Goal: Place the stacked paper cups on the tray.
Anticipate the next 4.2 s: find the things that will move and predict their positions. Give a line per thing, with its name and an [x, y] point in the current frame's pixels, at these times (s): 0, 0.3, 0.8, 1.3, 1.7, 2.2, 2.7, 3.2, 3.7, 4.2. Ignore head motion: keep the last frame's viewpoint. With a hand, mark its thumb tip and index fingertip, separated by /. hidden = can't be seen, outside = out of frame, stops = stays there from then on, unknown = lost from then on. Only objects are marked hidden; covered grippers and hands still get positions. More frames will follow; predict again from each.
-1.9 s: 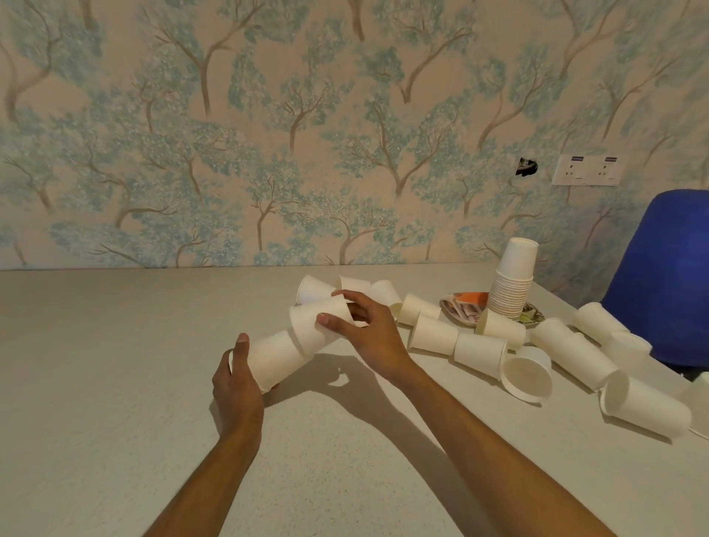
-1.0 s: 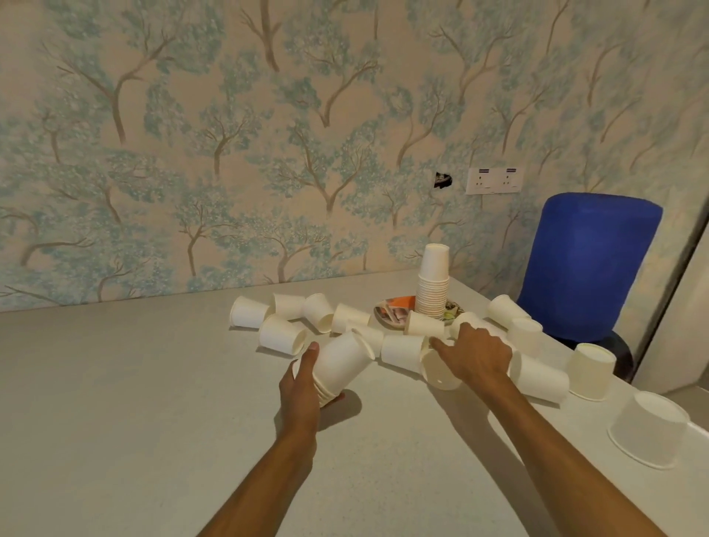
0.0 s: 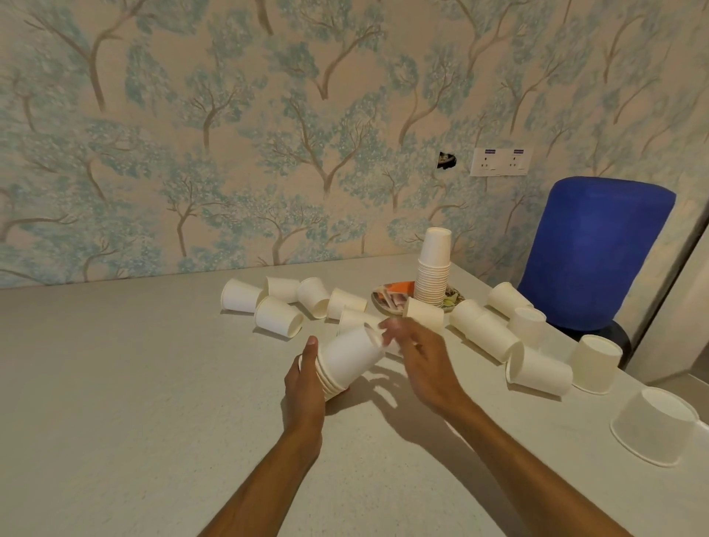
stack of white paper cups: [345, 361] [347, 362] [343, 362] [336, 358] [336, 356] [307, 347] [293, 348] [280, 339] stops
white paper cup: [399, 340] [398, 339] [396, 309] [382, 311] hidden hidden hidden hidden hidden hidden
white paper cup: [357, 321] [357, 321] [357, 321] [357, 321] [357, 321] [355, 321] [306, 329] hidden hidden hidden
white paper cup: [278, 317] [278, 317] [278, 317] [278, 317] [278, 317] [278, 317] [278, 317] [266, 310] [318, 288] [294, 320]
left hand: [309, 342]/[309, 349] [313, 347]/[308, 349] [309, 348]/[309, 350] [303, 345]/[305, 349] [301, 346]/[303, 348] [273, 337]/[281, 340] [254, 335]/[265, 339] [240, 341]/[252, 343] stops
right hand: [392, 324]/[381, 337] [392, 353]/[411, 320] [413, 302]/[415, 284] [379, 315]/[408, 297] [379, 313]/[381, 301] [360, 323]/[374, 308] [313, 321]/[322, 302] [282, 321]/[288, 311] [330, 287]/[343, 282] [297, 315]/[295, 299]

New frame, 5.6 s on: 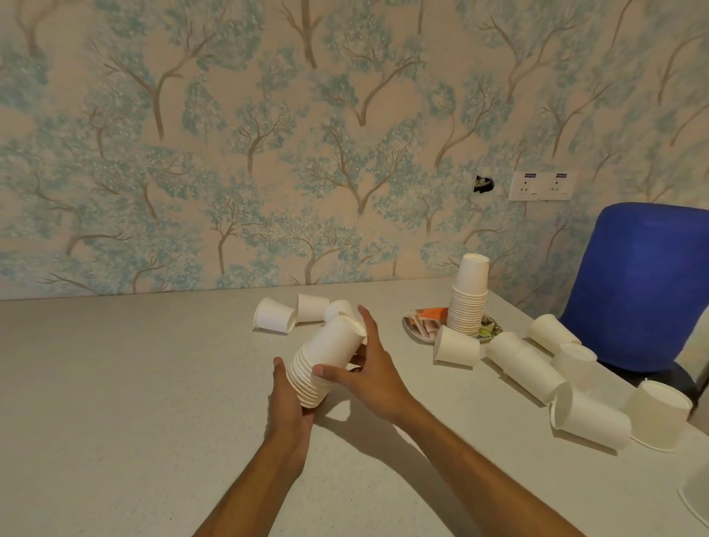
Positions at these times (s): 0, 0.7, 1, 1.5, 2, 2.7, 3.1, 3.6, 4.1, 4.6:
stack of white paper cups: [323, 360] [375, 365] [383, 355] [383, 367] [396, 368] [397, 365] [391, 369] [383, 350] [402, 333] [435, 304]
white paper cup: [456, 347] [451, 342] [441, 341] [431, 340] hidden hidden hidden hidden hidden hidden
white paper cup: [590, 417] [590, 417] [590, 417] [590, 417] [590, 417] [547, 412] [449, 358] [395, 332] hidden hidden
left hand: [282, 362]/[294, 365] [351, 361]/[364, 367] [361, 347]/[359, 353] [381, 352]/[365, 351] [382, 353]/[367, 353] [377, 352]/[365, 354] [382, 354]/[369, 353] [346, 351]/[357, 353] [345, 338]/[371, 347] [361, 344]/[379, 353]
right hand: [314, 371]/[348, 306] [433, 346]/[448, 323] [428, 355]/[446, 320] [416, 330]/[420, 320] [480, 355]/[486, 330] [524, 434]/[550, 381] [440, 375]/[444, 329] [370, 364]/[389, 333] [375, 368]/[394, 335] [417, 325]/[444, 303]

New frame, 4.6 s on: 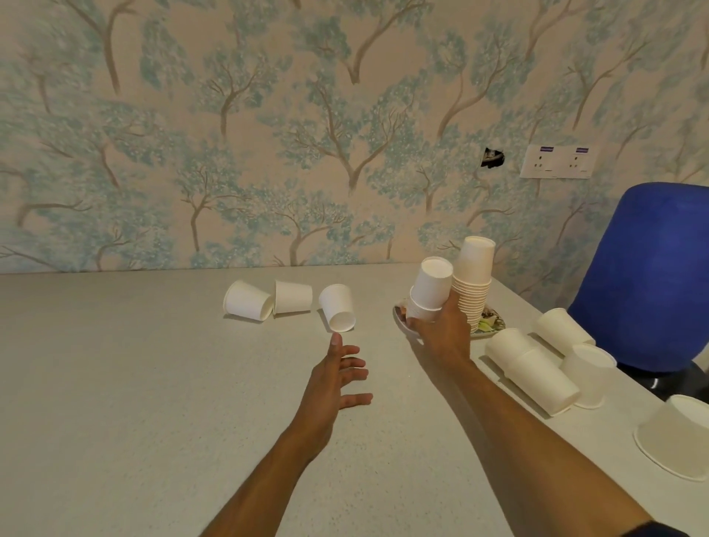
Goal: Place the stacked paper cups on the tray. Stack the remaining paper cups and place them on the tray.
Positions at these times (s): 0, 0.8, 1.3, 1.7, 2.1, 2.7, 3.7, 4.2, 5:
white paper cup: [338, 307] [338, 307] [339, 305] [313, 305] [230, 342] [233, 344] [226, 337] [217, 337] [281, 341]
white paper cup: [248, 301] [248, 301] [248, 301] [248, 301] [248, 301] [248, 301] [247, 299] [287, 312] hidden
left hand: [336, 340]/[360, 350] [336, 340]/[361, 352] [327, 345]/[337, 351] [259, 333]/[263, 336] [209, 316]/[217, 323] [209, 321]/[209, 324] [196, 321]/[193, 323] [188, 322]/[189, 324] [254, 327]/[277, 338]
right hand: [406, 316]/[439, 293] [423, 305]/[449, 319] [323, 303]/[358, 293] [308, 305]/[323, 293] [268, 282]/[273, 285] [276, 308]/[293, 297] [229, 311]/[254, 291] [287, 302]/[286, 307] [236, 370]/[271, 330]

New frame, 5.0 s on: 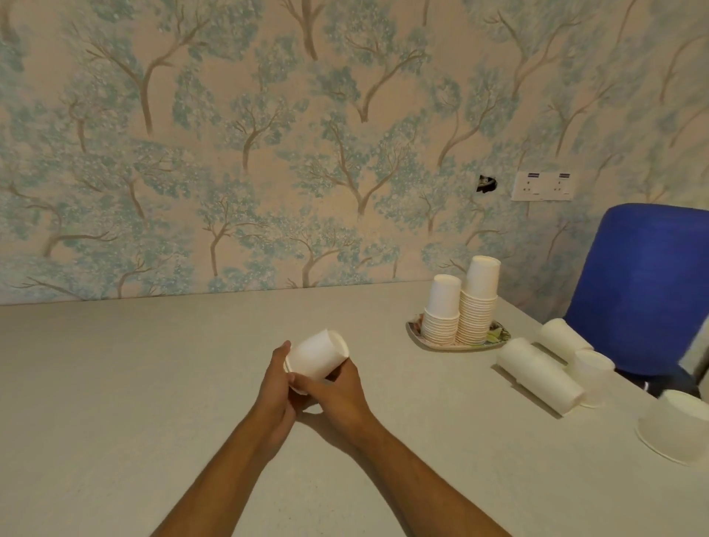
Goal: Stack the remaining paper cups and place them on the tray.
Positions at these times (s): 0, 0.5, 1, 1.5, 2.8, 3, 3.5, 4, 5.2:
white paper cup: [316, 358] [469, 259] [445, 290] hidden hidden hidden hidden hidden hidden
white paper cup: hidden outside outside outside [596, 443] [574, 435] [552, 422] [529, 399] [506, 390]
white paper cup: [675, 425] [675, 425] [675, 425] [675, 425] [675, 425] [677, 428] [613, 426] hidden hidden
left hand: [294, 345]/[312, 355] [375, 376]/[370, 383] [368, 381]/[367, 383] [368, 381]/[369, 386] [657, 451]/[595, 415] [632, 449]/[574, 414] [609, 416]/[560, 397] [543, 380]/[507, 377] [493, 373]/[498, 377]
right hand: [283, 385]/[309, 348] [446, 274]/[486, 255] [430, 305]/[456, 299] [519, 368]/[528, 364] [693, 409]/[696, 371] [675, 414]/[680, 384] [629, 414]/[601, 396] [587, 375]/[588, 351] [574, 344]/[587, 334]

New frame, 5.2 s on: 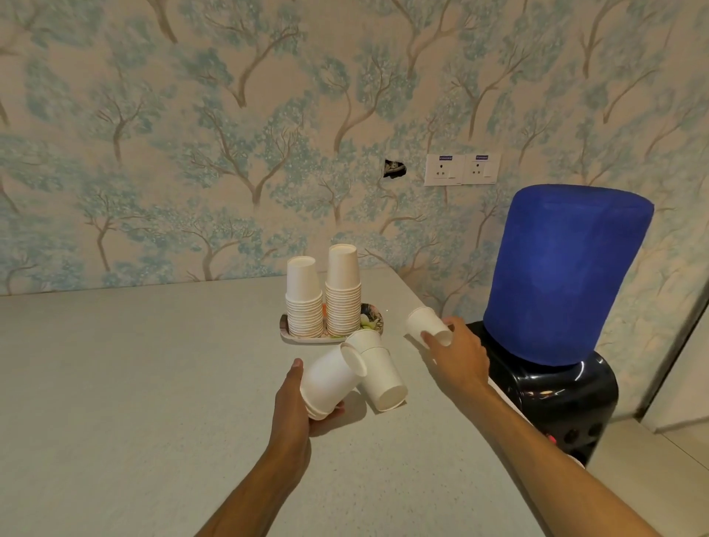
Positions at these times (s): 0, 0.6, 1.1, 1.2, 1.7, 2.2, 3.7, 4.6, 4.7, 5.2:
white paper cup: [329, 383] [329, 387] [328, 382] [324, 380] [311, 374] [314, 387] [317, 369] [295, 246] [297, 254] [288, 251]
white paper cup: [429, 328] [353, 359] hidden hidden hidden hidden hidden hidden hidden hidden
white paper cup: [382, 380] [382, 380] [382, 380] [382, 380] [396, 371] [357, 360] hidden hidden hidden hidden
white paper cup: [364, 343] [364, 343] [364, 343] [364, 343] [364, 343] [364, 343] [328, 353] hidden hidden hidden
left hand: [302, 366]/[316, 370] [305, 359]/[322, 366] [318, 366]/[311, 361] [313, 366]/[306, 362] [294, 363]/[286, 360] [307, 364]/[307, 361] [281, 361]/[301, 361] [299, 359]/[315, 365] stops
right hand: [424, 334]/[444, 323] [359, 348]/[362, 325] [373, 363]/[391, 338] [378, 361]/[392, 340] [386, 375]/[405, 357] [364, 355]/[374, 324] [298, 397]/[336, 328] [284, 275]/[315, 242] [285, 278]/[315, 251] [273, 277]/[306, 258]

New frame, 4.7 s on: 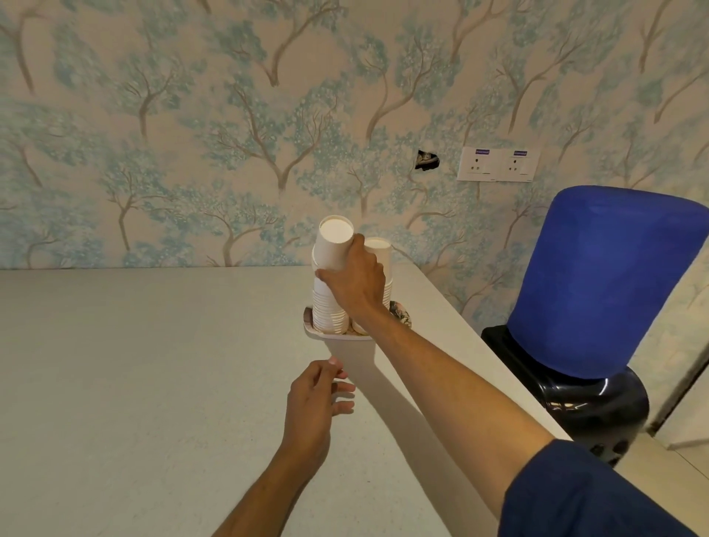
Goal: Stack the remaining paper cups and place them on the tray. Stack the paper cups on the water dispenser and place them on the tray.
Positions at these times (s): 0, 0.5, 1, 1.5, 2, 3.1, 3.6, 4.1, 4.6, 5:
white paper cup: hidden hidden hidden hidden outside [543, 491] [586, 530] [563, 535] [563, 519] [594, 523]
white paper cup: hidden hidden hidden hidden [561, 488] [561, 488] [561, 488] [561, 488] [595, 531] [600, 532]
left hand: [329, 358]/[345, 365] [330, 359]/[345, 366] [334, 363]/[347, 370] [330, 370]/[338, 374] [520, 425]/[530, 441] [603, 522]/[608, 527] outside/[578, 484] [567, 506]/[558, 507] [559, 491]/[561, 496] [601, 494]/[596, 502]
right hand: [317, 270]/[349, 244] [303, 268]/[338, 250] [337, 305]/[357, 315] [476, 407]/[476, 399] [708, 502]/[708, 510] [556, 509]/[549, 485] [596, 526]/[593, 521] [568, 504]/[569, 491] outside/[596, 509] outside/[583, 508]

